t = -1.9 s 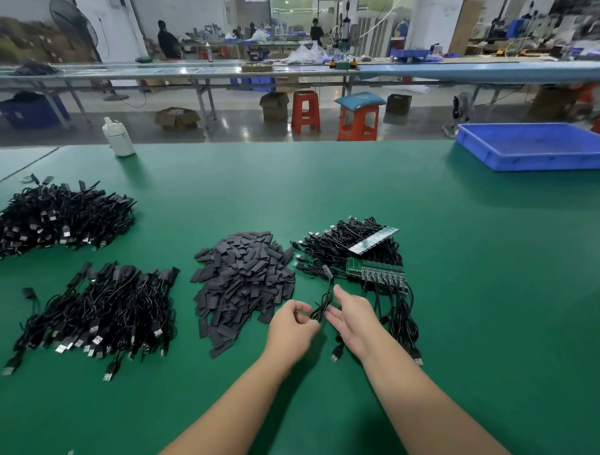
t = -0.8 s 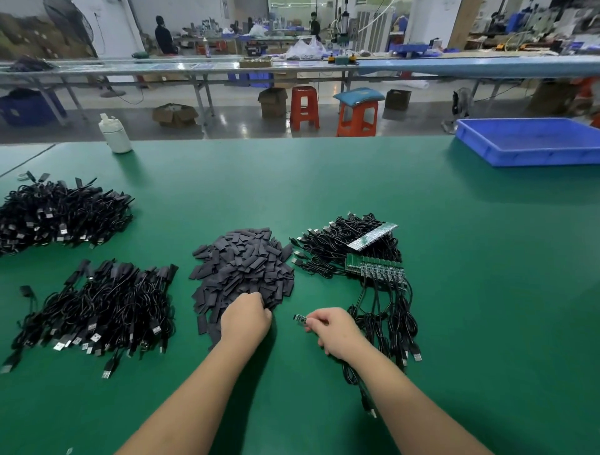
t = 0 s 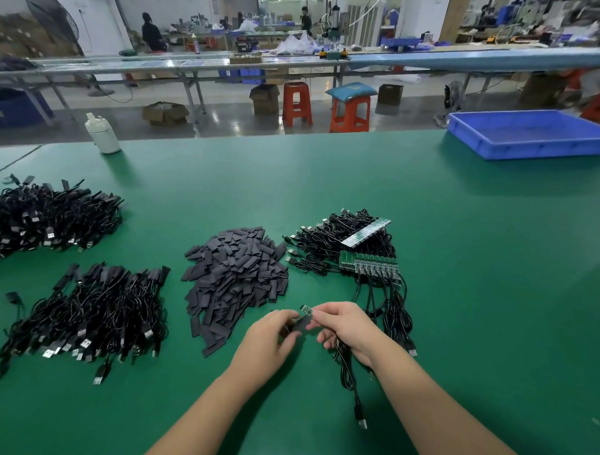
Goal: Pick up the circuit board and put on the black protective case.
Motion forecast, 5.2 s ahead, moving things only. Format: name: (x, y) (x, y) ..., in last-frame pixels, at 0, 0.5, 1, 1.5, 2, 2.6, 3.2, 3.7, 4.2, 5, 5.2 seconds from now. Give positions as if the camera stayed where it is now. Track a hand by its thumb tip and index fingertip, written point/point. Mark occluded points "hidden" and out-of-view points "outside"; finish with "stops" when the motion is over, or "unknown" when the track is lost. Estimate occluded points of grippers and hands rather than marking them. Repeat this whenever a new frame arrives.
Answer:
black USB cable with small circuit board: (344, 364) (346, 366) (341, 367) (347, 367) (339, 360) (340, 365) (338, 369) (332, 376) (351, 366) (354, 370) (352, 371)
black protective sleeve: (300, 324) (294, 322) (294, 318) (287, 311) (290, 309) (290, 317) (296, 320) (294, 320) (294, 326) stops
left hand: (298, 332)/(300, 319) (284, 319)/(292, 320) (297, 325)/(297, 314) (287, 317)/(292, 304) (291, 318)/(296, 304) (289, 326)/(297, 311) (295, 323)/(298, 315) (295, 324)/(299, 300) (298, 328)/(295, 320) (301, 327)/(304, 316) (300, 327)/(300, 315)
right hand: (313, 314)/(308, 316) (315, 320)/(310, 313) (308, 322)/(305, 315) (313, 312)/(306, 314) (314, 310)/(310, 307) (309, 319)/(306, 317) (303, 327)/(299, 318) (307, 322)/(302, 333) (305, 321)/(296, 327) (313, 323)/(299, 324) (311, 320)/(301, 329)

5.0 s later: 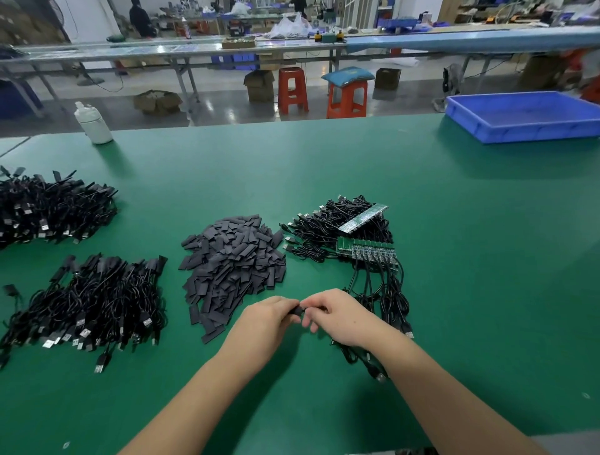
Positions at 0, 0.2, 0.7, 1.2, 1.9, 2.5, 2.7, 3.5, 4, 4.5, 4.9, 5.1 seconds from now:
black USB cable with small circuit board: (352, 353) (349, 354) (350, 358) (304, 318) (141, 304) hidden hidden hidden hidden hidden hidden hidden
black protective sleeve: (297, 311) (295, 310) (297, 314) (310, 258) hidden hidden hidden hidden hidden hidden hidden hidden
circuit board strip with attached USB cables: (382, 287) (382, 287) (382, 287) (382, 287) (372, 307) (374, 313) (374, 314) (382, 307) (380, 298) stops
black USB cable with small circuit board: hidden hidden hidden hidden (341, 306) (336, 318) (331, 329) (343, 302) (334, 300) (346, 348) stops
black protective sleeve: hidden hidden hidden (270, 306) (270, 306) (270, 306) (270, 306) (270, 306) (274, 306) (278, 305) (282, 305) (291, 305)
left hand: (298, 312)/(302, 302) (297, 312)/(297, 300) (296, 315)/(302, 302) (308, 318)/(308, 320) (140, 287)/(109, 299) (331, 303)/(331, 292) (345, 275)/(334, 264) (348, 252)/(353, 268) (326, 248)/(318, 253) (278, 290)/(264, 297) (280, 309)/(275, 308) (286, 308)/(290, 303)
right hand: (311, 308)/(296, 309) (309, 305)/(299, 314) (304, 311)/(301, 325) (310, 273)/(300, 275) (363, 263)/(367, 245) (358, 269)/(369, 260) (353, 258)/(357, 260) (356, 241)/(356, 246) (326, 242)/(311, 252) (306, 290)/(300, 301) (311, 306)/(303, 306) (315, 307)/(308, 306)

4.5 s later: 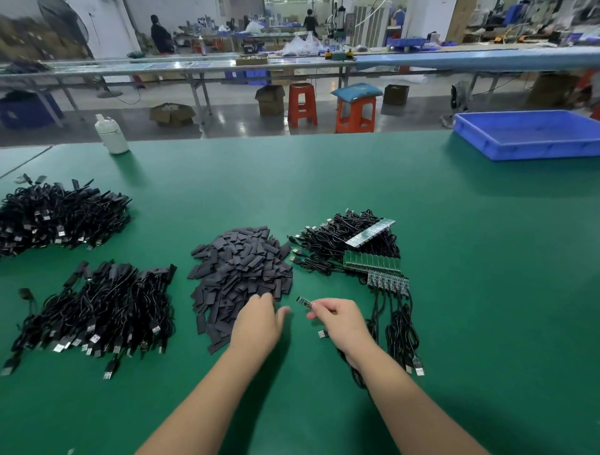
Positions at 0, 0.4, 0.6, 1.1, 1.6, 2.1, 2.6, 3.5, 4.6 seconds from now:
black protective sleeve: (285, 318) (288, 318) (297, 318) (292, 325) (295, 327) (294, 327) (296, 332) (309, 331) (311, 319)
left hand: (285, 302)/(271, 308) (286, 321)/(281, 320) (292, 320)/(297, 316) (287, 329)/(294, 318) (288, 329)/(295, 321) (290, 331)/(297, 321) (291, 335)/(299, 325) (306, 329)/(312, 324) (308, 327)/(305, 292)
right hand: (313, 303)/(306, 314) (317, 320)/(309, 319) (321, 321)/(314, 320) (320, 324)/(311, 323) (319, 326)/(311, 326) (317, 328)/(310, 330) stops

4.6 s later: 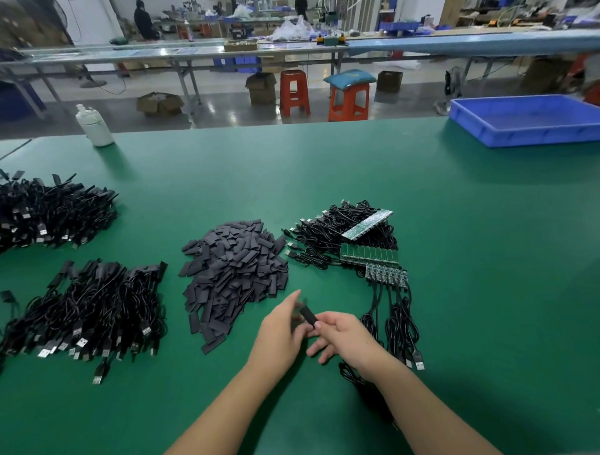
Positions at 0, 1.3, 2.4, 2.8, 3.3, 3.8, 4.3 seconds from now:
circuit board strip with attached USB cables: (393, 313) (393, 313) (393, 313) (383, 330) (387, 321) (386, 319) (390, 326)
black USB cable with small circuit board: (350, 372) (294, 342) (176, 335) (165, 323) (137, 311) (130, 315) (130, 315)
black protective sleeve: (308, 315) (322, 262) hidden hidden hidden hidden hidden
left hand: (305, 323)/(301, 287) (299, 322)/(311, 327) (195, 288)/(182, 297) (172, 299)/(155, 309) (144, 297)/(122, 296) (271, 274)/(271, 271) (324, 302)/(325, 299)
right hand: (317, 325)/(306, 328) (315, 271)/(301, 268) (338, 284)/(336, 288) (360, 273)/(361, 271) (365, 267)/(373, 245) (360, 267)/(369, 243) (365, 281)/(403, 259)

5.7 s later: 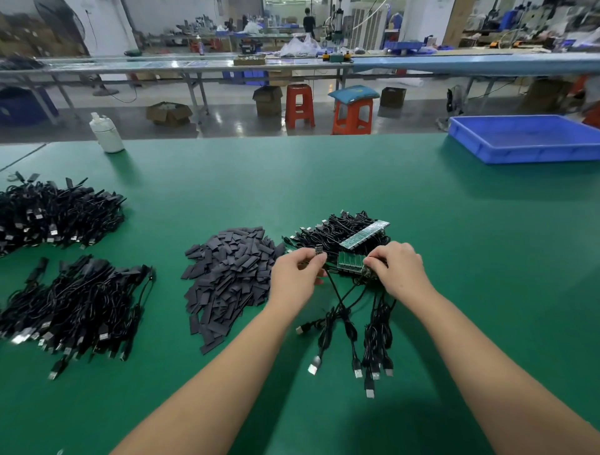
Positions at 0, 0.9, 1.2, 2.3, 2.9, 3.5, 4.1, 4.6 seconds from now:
black USB cable with small circuit board: (337, 308) (350, 353) (349, 359) (349, 359) (348, 361) (346, 361) (349, 366) (351, 366)
black protective sleeve: hidden hidden hidden (278, 294) (285, 300) (286, 301) (290, 309) (293, 312)
left hand: (322, 255)/(325, 264) (299, 286)/(295, 294) (239, 284)/(237, 289) (279, 302)/(285, 286) (285, 303)/(290, 289) (282, 302)/(288, 290) (288, 309)/(292, 298) (291, 311)/(295, 301)
right hand: (365, 255)/(366, 261) (299, 294)/(294, 297) (298, 302)/(295, 301) (304, 302)/(297, 298) (305, 305)/(301, 298) (302, 307)/(297, 302) (300, 315)/(297, 310) (299, 316)/(300, 311)

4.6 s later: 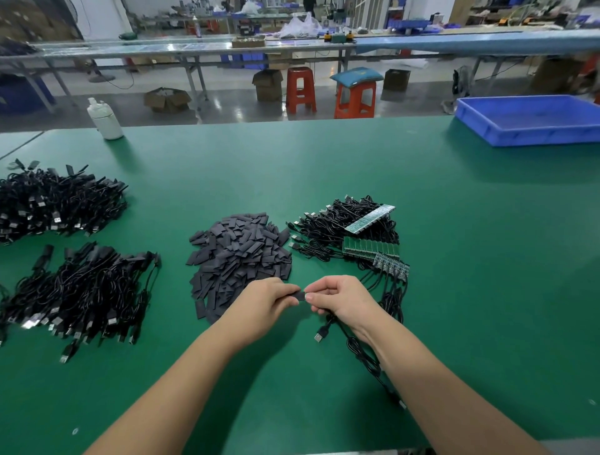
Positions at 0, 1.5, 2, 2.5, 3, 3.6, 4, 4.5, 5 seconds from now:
black protective sleeve: (299, 296) (302, 305) (307, 303) (307, 303) (309, 301) (308, 304) stops
left hand: (297, 295)/(301, 285) (303, 305)/(308, 300) (297, 311)/(310, 284) (297, 305)/(305, 293) (291, 309)/(307, 282) (307, 305)/(310, 301) (307, 311)/(313, 300) stops
right hand: (305, 300)/(306, 295) (309, 305)/(305, 307) (310, 306)/(303, 315) (319, 303)/(307, 300) (321, 302)/(309, 304) (312, 311)/(304, 299) (312, 302)/(304, 307) (313, 303)/(306, 305) (318, 303)/(309, 303)

